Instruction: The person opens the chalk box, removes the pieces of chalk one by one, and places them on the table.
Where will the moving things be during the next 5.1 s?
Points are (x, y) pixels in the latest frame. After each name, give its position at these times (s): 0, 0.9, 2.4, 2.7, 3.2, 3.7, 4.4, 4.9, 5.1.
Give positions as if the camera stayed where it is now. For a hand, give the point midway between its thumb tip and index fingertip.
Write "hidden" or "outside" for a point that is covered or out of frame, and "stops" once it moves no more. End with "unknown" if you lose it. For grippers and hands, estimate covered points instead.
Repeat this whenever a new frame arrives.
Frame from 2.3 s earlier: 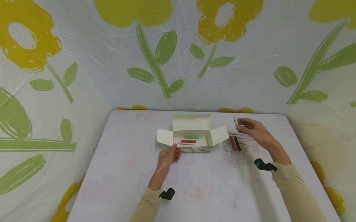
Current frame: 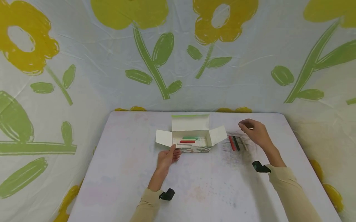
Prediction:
orange chalk stick: hidden hidden hidden hidden (189, 138) (200, 129) (224, 119) (236, 124) (240, 127)
right hand: (245, 125) (216, 125) (197, 146) (197, 146) (197, 140) (208, 132) (230, 122) (242, 125) (246, 128)

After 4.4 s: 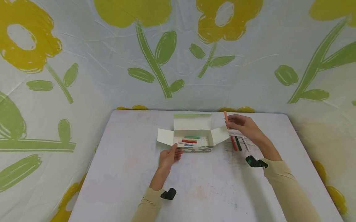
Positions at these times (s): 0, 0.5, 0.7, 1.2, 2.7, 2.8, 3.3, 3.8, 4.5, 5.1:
orange chalk stick: (226, 119) (238, 124) (242, 127) (248, 135) (248, 142) stops
right hand: (233, 122) (245, 125) (249, 128) (254, 137) (250, 125) (248, 123) (233, 116) (212, 123) (198, 139) (196, 144)

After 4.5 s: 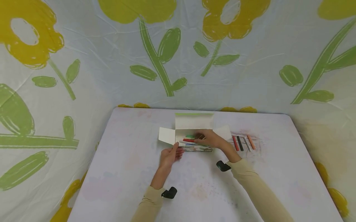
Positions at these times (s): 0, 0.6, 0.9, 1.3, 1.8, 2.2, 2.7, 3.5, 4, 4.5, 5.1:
red chalk stick: (189, 140) (188, 141) (187, 143) (191, 139) (198, 130) (210, 123) (228, 119) (244, 132) (247, 141) (244, 143) (245, 145)
right hand: (200, 139) (198, 143) (198, 144) (200, 141) (206, 135) (216, 128) (234, 125) (250, 136) (253, 145) (252, 147) (251, 142)

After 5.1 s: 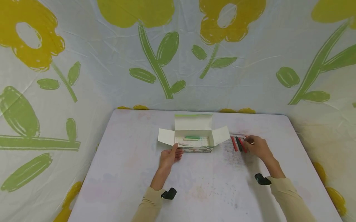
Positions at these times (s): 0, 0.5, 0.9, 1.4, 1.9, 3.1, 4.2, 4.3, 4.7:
white chalk stick: (186, 144) (186, 144) (186, 144) (186, 144) (186, 144) (186, 144) (194, 135) (196, 134) (203, 130)
right hand: (250, 142) (246, 129) (236, 122) (220, 125) (206, 133) (193, 144) (202, 138) (204, 137) (212, 134)

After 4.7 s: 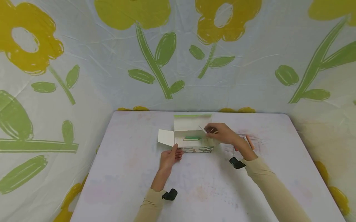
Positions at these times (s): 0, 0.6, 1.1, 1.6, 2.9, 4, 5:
white chalk stick: (202, 130) (219, 130) (234, 135) (242, 146) (237, 159) stops
right hand: (211, 134) (226, 133) (241, 138) (249, 150) (246, 161) (242, 131) (209, 131)

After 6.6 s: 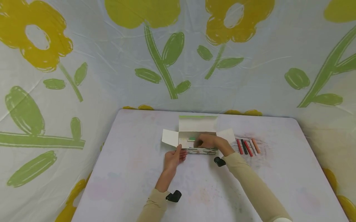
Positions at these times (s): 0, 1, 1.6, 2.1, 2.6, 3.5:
blue chalk stick: hidden (205, 136) (221, 135) (236, 138) (245, 146) (251, 162)
right hand: (202, 148) (212, 138) (227, 136) (242, 138) (252, 146) (256, 162)

